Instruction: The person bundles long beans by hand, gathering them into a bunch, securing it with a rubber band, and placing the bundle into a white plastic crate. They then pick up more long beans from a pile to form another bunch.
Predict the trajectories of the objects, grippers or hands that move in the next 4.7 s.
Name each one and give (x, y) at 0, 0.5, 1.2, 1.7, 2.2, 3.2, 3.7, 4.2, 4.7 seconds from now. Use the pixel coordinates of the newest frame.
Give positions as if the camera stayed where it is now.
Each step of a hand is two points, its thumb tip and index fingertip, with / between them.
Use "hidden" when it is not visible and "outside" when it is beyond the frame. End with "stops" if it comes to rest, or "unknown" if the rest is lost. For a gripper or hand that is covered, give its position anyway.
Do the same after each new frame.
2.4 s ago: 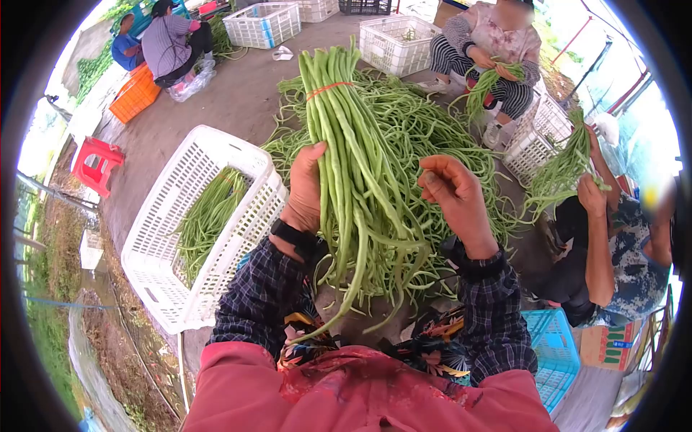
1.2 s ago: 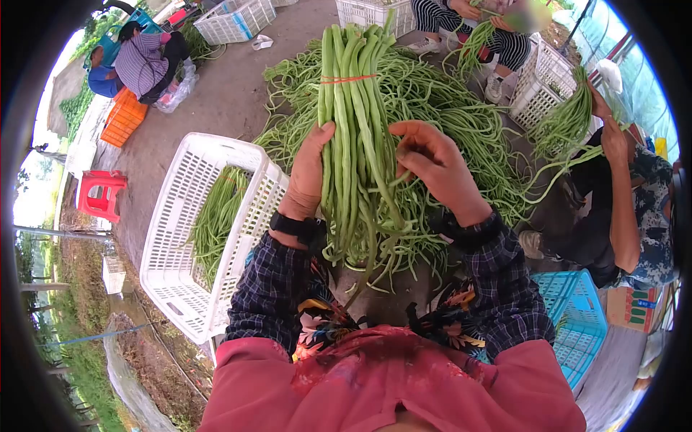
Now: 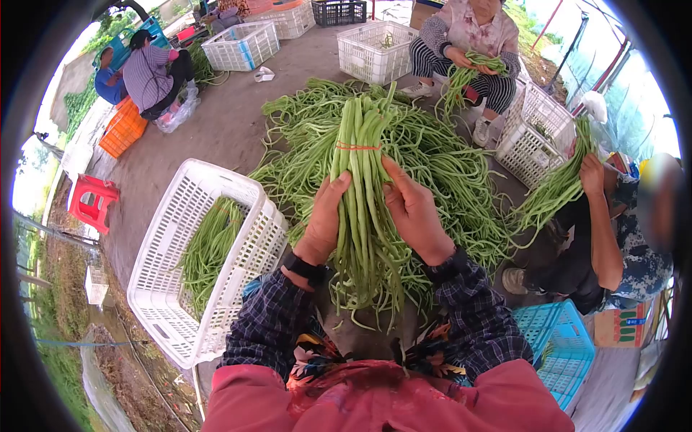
long bean bundle with red rubber band: (362, 194) (333, 182) (376, 183) (364, 186) (368, 188) (347, 184) (388, 188) (357, 182) (299, 186)
handful of loose long beans: hidden (471, 185) (395, 191) (385, 207) (427, 187) (455, 210) (402, 197) (379, 229) (518, 234)
left hand: (341, 172)/(361, 173) (304, 152)/(329, 153) (366, 169)/(371, 159) (353, 164)/(361, 158) (359, 162)/(366, 158) (326, 154)/(342, 157) (383, 175)/(386, 164) (343, 153)/(350, 151) (248, 153)/(271, 141)
right hand: (387, 190)/(386, 159) (464, 180)/(457, 178) (379, 198)/(388, 191) (378, 209)/(386, 207) (403, 194)/(407, 191) (455, 189)/(444, 190) (382, 199)/(399, 192) (378, 236)/(385, 220) (566, 213)/(559, 215)

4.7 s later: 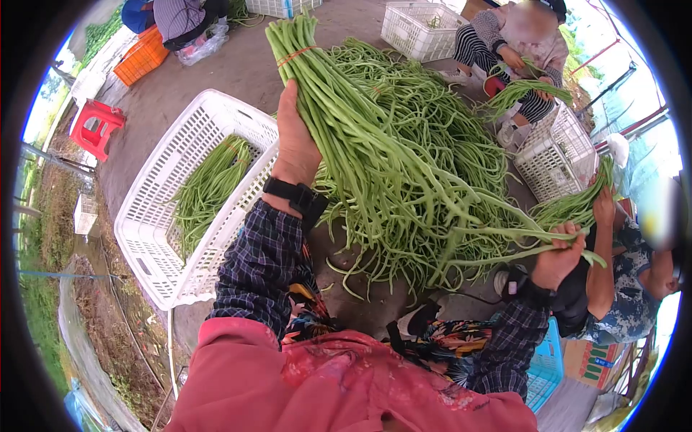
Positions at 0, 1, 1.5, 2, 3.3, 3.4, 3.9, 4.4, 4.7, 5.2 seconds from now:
long bean bundle with red rubber band: (337, 130) (430, 151) (433, 151) (405, 151) (443, 153) (464, 154) (446, 150) (426, 150) (420, 148) (390, 137)
handful of loose long beans: (535, 238) (451, 181) (443, 177) (429, 198) (471, 174) (500, 180) (484, 173) (458, 180) (454, 204) (535, 234)
left hand: (292, 81)/(318, 76) (431, 128)/(432, 123) (437, 137)/(431, 117) (388, 110)/(407, 115) (455, 152)/(431, 117) (463, 167)/(443, 117) (451, 170)/(451, 128) (424, 128)/(428, 124) (415, 117)/(421, 117) (367, 94)/(395, 95)
right hand: (583, 232)/(577, 231) (428, 188)/(438, 178) (424, 179)/(430, 166) (422, 210)/(421, 193) (445, 174)/(454, 155) (465, 185)/(470, 161) (453, 179)/(452, 162) (435, 180)/(437, 166) (429, 212)/(433, 195) (564, 215)/(564, 209)

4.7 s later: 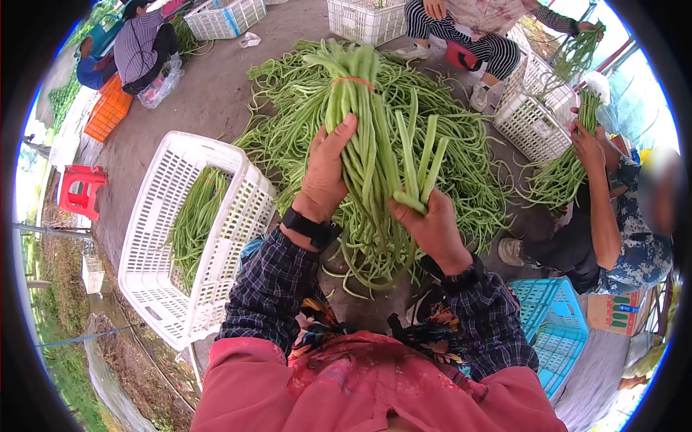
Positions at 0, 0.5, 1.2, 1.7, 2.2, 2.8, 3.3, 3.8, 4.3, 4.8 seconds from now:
long bean bundle with red rubber band: (364, 146) (329, 143) (364, 158) (362, 153) (313, 159) (377, 153) (393, 161) (394, 165) (401, 168) (366, 147)
handful of loose long beans: (416, 194) (518, 211) (410, 171) (413, 179) (458, 243) (439, 174) (454, 171) (459, 174) (456, 157) (423, 172)
left hand: (348, 115)/(359, 112) (290, 110)/(326, 98) (355, 127)/(372, 127) (344, 121)/(365, 126) (280, 113)/(299, 114) (389, 139)/(385, 124) (385, 138)/(404, 139) (369, 146)/(394, 150) (374, 157)/(421, 148) (348, 131)/(378, 118)
right hand: (390, 210)/(391, 191) (547, 178)/(546, 170) (386, 181)/(388, 171) (404, 184)/(396, 192) (507, 191)/(498, 178) (410, 174)/(418, 165) (436, 172)/(434, 159) (433, 169)/(430, 155) (423, 160)/(422, 146) (402, 170)/(398, 166)

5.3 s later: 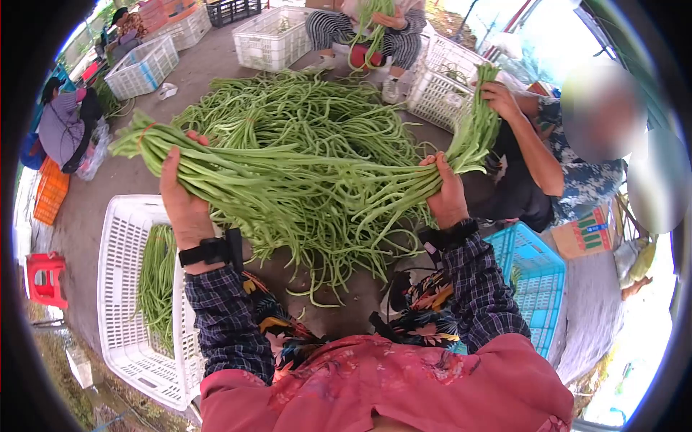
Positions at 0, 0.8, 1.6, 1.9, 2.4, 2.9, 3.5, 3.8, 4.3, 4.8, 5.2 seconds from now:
long bean bundle with red rubber band: (222, 175) (255, 187) (242, 166) (267, 175) (265, 167) (283, 165) (291, 165) (277, 168) (251, 174) (281, 173) (286, 157)
handful of loose long beans: (427, 176) (629, 358) (523, 279) (523, 279) (523, 279) (523, 279) (523, 279) (523, 279) hidden hidden hidden
few loose long beans: hidden hidden hidden hidden hidden hidden hidden hidden (381, 162) (338, 158) (343, 155)
left hand: (175, 148)/(181, 134) (227, 172)/(210, 141) (237, 160)/(228, 137) (244, 144)/(268, 135) (278, 173)/(273, 149) (300, 169)/(284, 143) (295, 158)/(290, 148) (277, 154)/(272, 149) (218, 152)/(241, 146) (246, 146)/(272, 142) (253, 142)/(281, 131)
right hand: (446, 155)/(436, 154) (658, 325)/(659, 318) (539, 279)/(543, 270) (505, 182)/(503, 158) (286, 179)/(288, 161) (304, 173)/(301, 163) (309, 170)/(316, 173) (308, 190)/(317, 190) (390, 121)/(377, 132) (318, 170)/(312, 164) (321, 174)/(319, 162)

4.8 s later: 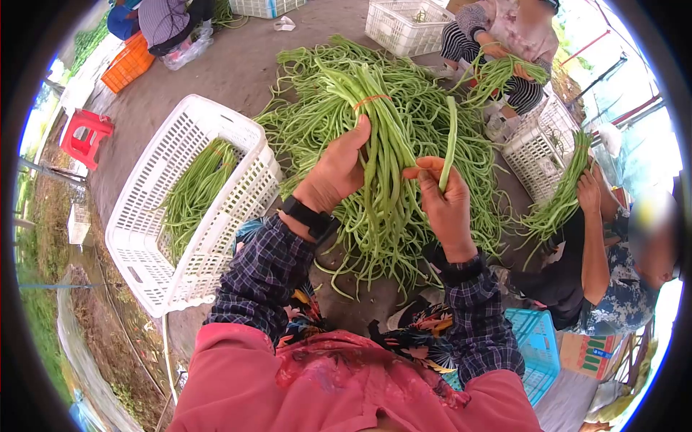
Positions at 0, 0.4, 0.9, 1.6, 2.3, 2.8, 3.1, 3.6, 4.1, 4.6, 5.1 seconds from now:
long bean bundle with red rubber band: (384, 157) (398, 144) (389, 145) (409, 162) (406, 170) (394, 165) (398, 166) (398, 166) (362, 142) (400, 164) (388, 160)
few loose long beans: (446, 173) (449, 172) (486, 173) (467, 176) (479, 171) (478, 161) (446, 179) (435, 166) (452, 187) (442, 185) (422, 164)
left hand: (363, 113)/(388, 123) (373, 114)/(403, 117) (384, 123)/(394, 110) (394, 122)/(413, 123) (392, 133)/(409, 136) (391, 130)/(407, 139) (398, 137)/(405, 140) (406, 144)/(413, 145) (345, 101)/(362, 104) (403, 138)/(410, 136) (395, 135)/(400, 125)
right hand: (421, 174)/(418, 164) (421, 178)/(424, 167) (465, 173)/(451, 166) (444, 184)/(447, 165) (474, 171)/(465, 159) (470, 163)/(466, 163) (430, 180)/(431, 176) (421, 171)/(414, 173) (454, 202)/(447, 207) (413, 183)/(413, 171) (407, 162)/(401, 162)

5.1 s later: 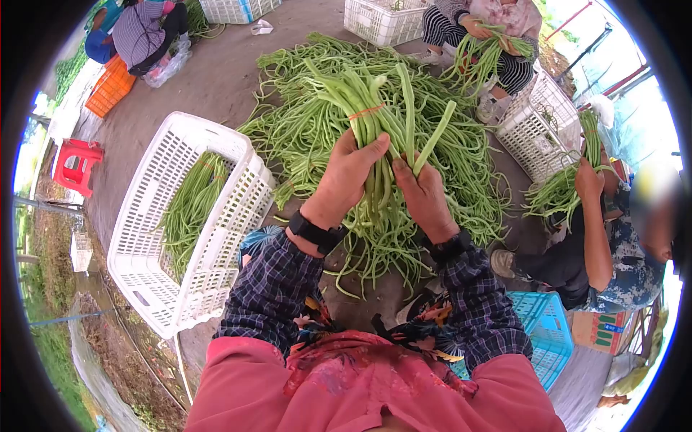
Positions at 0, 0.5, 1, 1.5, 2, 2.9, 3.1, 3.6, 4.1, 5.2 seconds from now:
long bean bundle with red rubber band: (378, 162) (342, 149) (333, 147) (375, 163) (398, 158) (395, 167) (402, 172) (411, 175) (413, 171) (422, 158)
few loose long beans: (415, 162) (423, 214) (512, 217) (418, 189) (444, 173) (434, 193) (444, 195) (456, 177) (441, 184) (477, 196)
left hand: (383, 135)/(388, 123) (334, 124)/(340, 120) (318, 114)/(327, 107) (360, 122)/(379, 118) (404, 156)/(405, 116) (391, 146)/(380, 116) (397, 153)/(389, 121) (413, 158)/(408, 133) (419, 155)/(407, 136) (425, 165)/(416, 126)
right hand: (399, 162)/(393, 162) (412, 217)/(411, 219) (537, 190)/(526, 190) (387, 194)/(395, 177) (425, 182)/(413, 167) (412, 194)/(402, 199) (424, 202)/(413, 203) (431, 171)/(421, 170) (415, 183)/(417, 182) (453, 196)/(450, 198)

